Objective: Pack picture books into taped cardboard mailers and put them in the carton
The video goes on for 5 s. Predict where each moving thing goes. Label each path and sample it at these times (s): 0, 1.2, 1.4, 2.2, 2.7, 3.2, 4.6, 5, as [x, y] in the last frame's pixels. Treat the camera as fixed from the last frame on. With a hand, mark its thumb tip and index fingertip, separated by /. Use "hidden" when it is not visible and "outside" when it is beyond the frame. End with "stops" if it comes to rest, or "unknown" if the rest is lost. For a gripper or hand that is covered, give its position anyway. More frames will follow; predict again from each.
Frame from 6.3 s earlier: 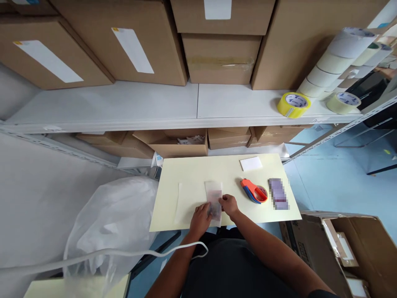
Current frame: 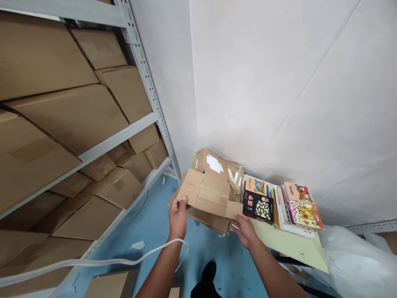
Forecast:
brown cardboard mailer box: [210, 189] hidden outside outside outside outside outside outside

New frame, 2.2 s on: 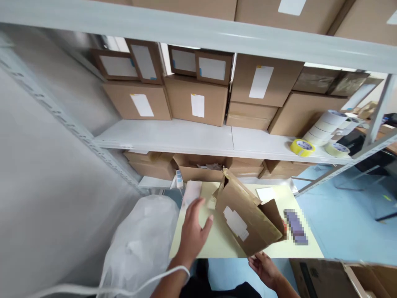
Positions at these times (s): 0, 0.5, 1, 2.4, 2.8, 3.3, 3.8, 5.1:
brown cardboard mailer box: [247, 215] [246, 213] [219, 217] [236, 214] [240, 218] [238, 223] [237, 214] [236, 214]
orange and blue tape dispenser: [285, 227] [285, 227] [285, 227] [285, 227] [285, 227] [285, 227] [285, 227] [261, 211]
left hand: [209, 216]/[206, 201] [236, 192]/[234, 183] unknown
right hand: [252, 252]/[255, 253] [250, 248]/[251, 250] [253, 225]/[254, 223] [265, 205]/[257, 203] [263, 212]/[258, 203] [251, 202]/[251, 198] [258, 199]/[252, 197] [267, 219]/[264, 219]

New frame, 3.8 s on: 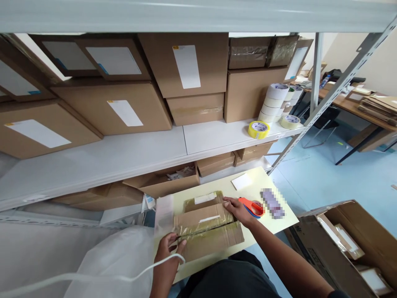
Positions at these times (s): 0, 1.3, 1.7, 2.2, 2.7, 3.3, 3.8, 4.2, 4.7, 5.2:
orange and blue tape dispenser: [252, 208] [225, 222] [203, 233] [196, 243] [209, 231] [207, 227] [207, 227] [206, 227] [208, 226] [226, 222]
left hand: [183, 239]/[177, 233] [184, 236]/[186, 225] [184, 239]/[184, 227] [174, 240]/[184, 236] [164, 240]/[172, 240] [176, 234]/[181, 234] [182, 239]/[183, 230] [200, 254]/[181, 231] [206, 248]/[191, 214] [202, 242]/[194, 216]
right hand: [227, 201]/[223, 198] [230, 230]/[230, 228] [210, 236]/[211, 233] [206, 242]/[206, 240] [215, 229]/[218, 229] [208, 223]/[217, 224] [207, 223]/[216, 224] [207, 222]/[216, 225] [206, 229]/[216, 224] [229, 220]/[235, 216]

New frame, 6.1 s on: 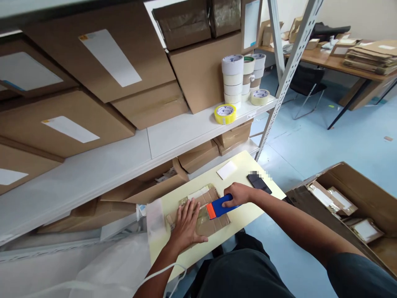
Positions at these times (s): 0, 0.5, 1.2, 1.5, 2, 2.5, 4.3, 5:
brown cardboard mailer box: [198, 216] [202, 214] [207, 210] [205, 210] [203, 211] [203, 212] [196, 218] [200, 222]
orange and blue tape dispenser: [221, 206] [235, 196] [245, 192] [246, 192] [234, 199] [239, 194] stops
left hand: [207, 238]/[200, 203] [205, 236]/[199, 204] [227, 227]/[221, 193] [230, 222]/[225, 194] [230, 221]/[225, 200] [234, 224]/[228, 207] [180, 239]/[180, 236] [191, 248]/[191, 251]
right hand: [223, 207]/[227, 201] [239, 197]/[242, 193] [248, 193]/[250, 189] [250, 192]/[253, 189] [237, 201]/[240, 194] [242, 203]/[239, 197] [229, 214]/[226, 211] [237, 220]/[228, 211]

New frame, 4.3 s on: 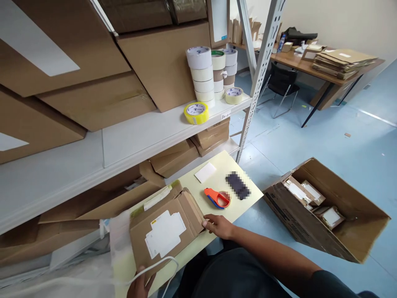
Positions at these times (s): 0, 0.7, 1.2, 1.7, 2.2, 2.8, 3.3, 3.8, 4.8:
small pink picture book: [120, 234] [120, 234] [120, 234] [120, 234] [120, 234] [120, 234] [120, 234] [114, 236] [43, 258]
translucent white foam wrap: [120, 234] [120, 234] [120, 234] [120, 234] [120, 234] [120, 234] [120, 234] [114, 236] [43, 258]
brown cardboard mailer box: [166, 232] [172, 235] [170, 235] [170, 235] [175, 245] [175, 241] [176, 239] [177, 249] [170, 249]
left hand: [145, 261]/[148, 255] [161, 266]/[161, 270] [158, 276]/[157, 271] [130, 261]/[131, 257] [155, 267]/[151, 234] [167, 245]/[154, 218] [151, 234]/[143, 219] [116, 236]/[108, 239] [55, 256]/[50, 244]
right hand: [203, 224]/[201, 219] [214, 227]/[204, 218] [240, 193]/[240, 187] [222, 202]/[219, 202] [186, 242]/[181, 225] [189, 225]/[185, 218] [175, 240]/[175, 225] [172, 237]/[168, 219] [179, 216]/[179, 202]

